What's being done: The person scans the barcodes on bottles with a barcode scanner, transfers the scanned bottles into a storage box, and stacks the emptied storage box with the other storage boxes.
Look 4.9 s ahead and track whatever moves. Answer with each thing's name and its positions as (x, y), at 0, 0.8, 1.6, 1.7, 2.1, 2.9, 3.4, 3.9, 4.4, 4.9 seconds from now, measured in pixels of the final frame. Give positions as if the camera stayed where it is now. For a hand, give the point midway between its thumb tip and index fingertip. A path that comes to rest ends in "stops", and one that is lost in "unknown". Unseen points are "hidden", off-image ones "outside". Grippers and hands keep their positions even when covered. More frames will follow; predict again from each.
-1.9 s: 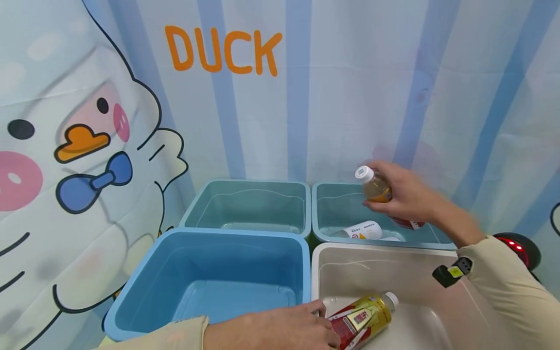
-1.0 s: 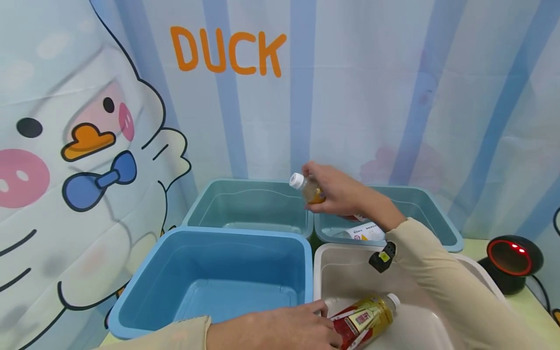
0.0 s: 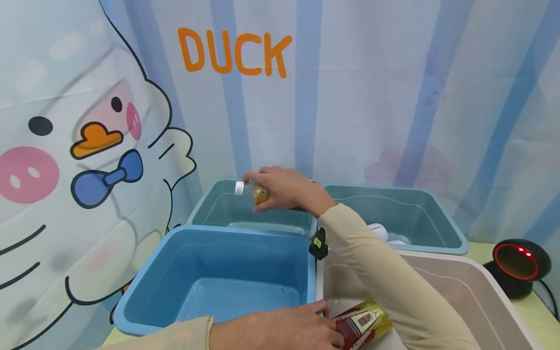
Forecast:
tea bottle with red and yellow label: (275, 195) (265, 201) (262, 229) hidden hidden hidden hidden hidden hidden hidden
right hand: (251, 196) (243, 201) (246, 193) (248, 193) (260, 194) (298, 213) (326, 237) (348, 272) (355, 296) (356, 309)

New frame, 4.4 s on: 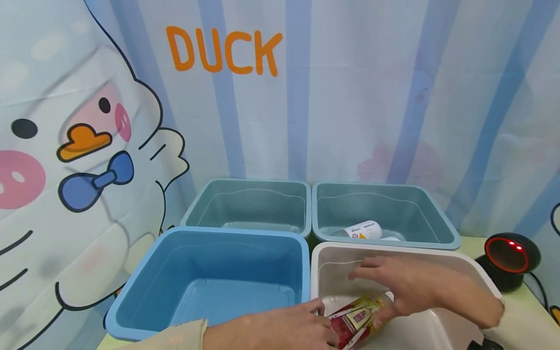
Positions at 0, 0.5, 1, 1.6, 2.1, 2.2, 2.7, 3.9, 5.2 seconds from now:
tea bottle with red and yellow label: (359, 319) (359, 319) (359, 319) (360, 319) (360, 320) (360, 319) (360, 310) (387, 283) (431, 260)
right hand: (350, 292) (352, 305) (356, 308) (358, 306) (361, 307) (361, 306) (362, 297) (379, 260) (409, 232)

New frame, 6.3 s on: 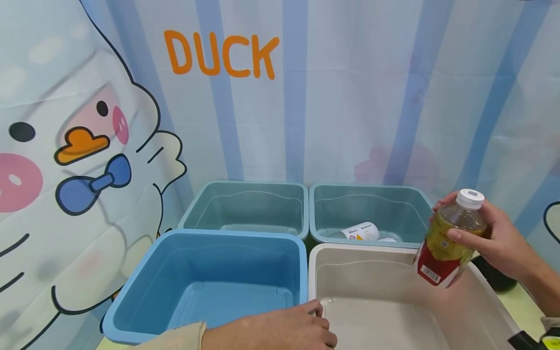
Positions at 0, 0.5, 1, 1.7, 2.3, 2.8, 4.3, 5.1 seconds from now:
tea bottle with red and yellow label: (449, 242) (454, 234) (478, 236) (487, 227) (501, 226) (511, 224) (502, 244) (507, 244)
right hand: (428, 212) (434, 204) (447, 199) (470, 190) (480, 188) (488, 189) (485, 208) (498, 208)

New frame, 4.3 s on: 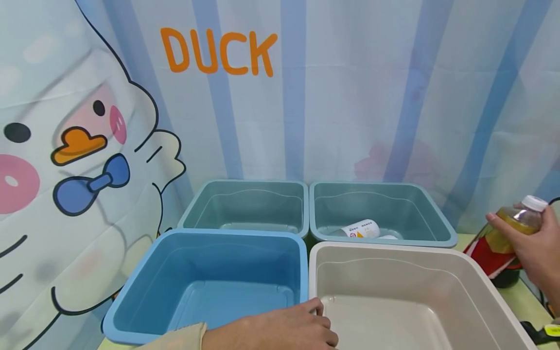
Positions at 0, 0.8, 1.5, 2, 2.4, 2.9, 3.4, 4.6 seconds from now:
tea bottle with red and yellow label: (504, 240) (509, 240) (510, 216) (486, 193) (442, 183) (386, 182) (345, 183) (267, 199)
right hand: (487, 204) (499, 204) (498, 186) (467, 167) (422, 162) (361, 170) (317, 181) (242, 204)

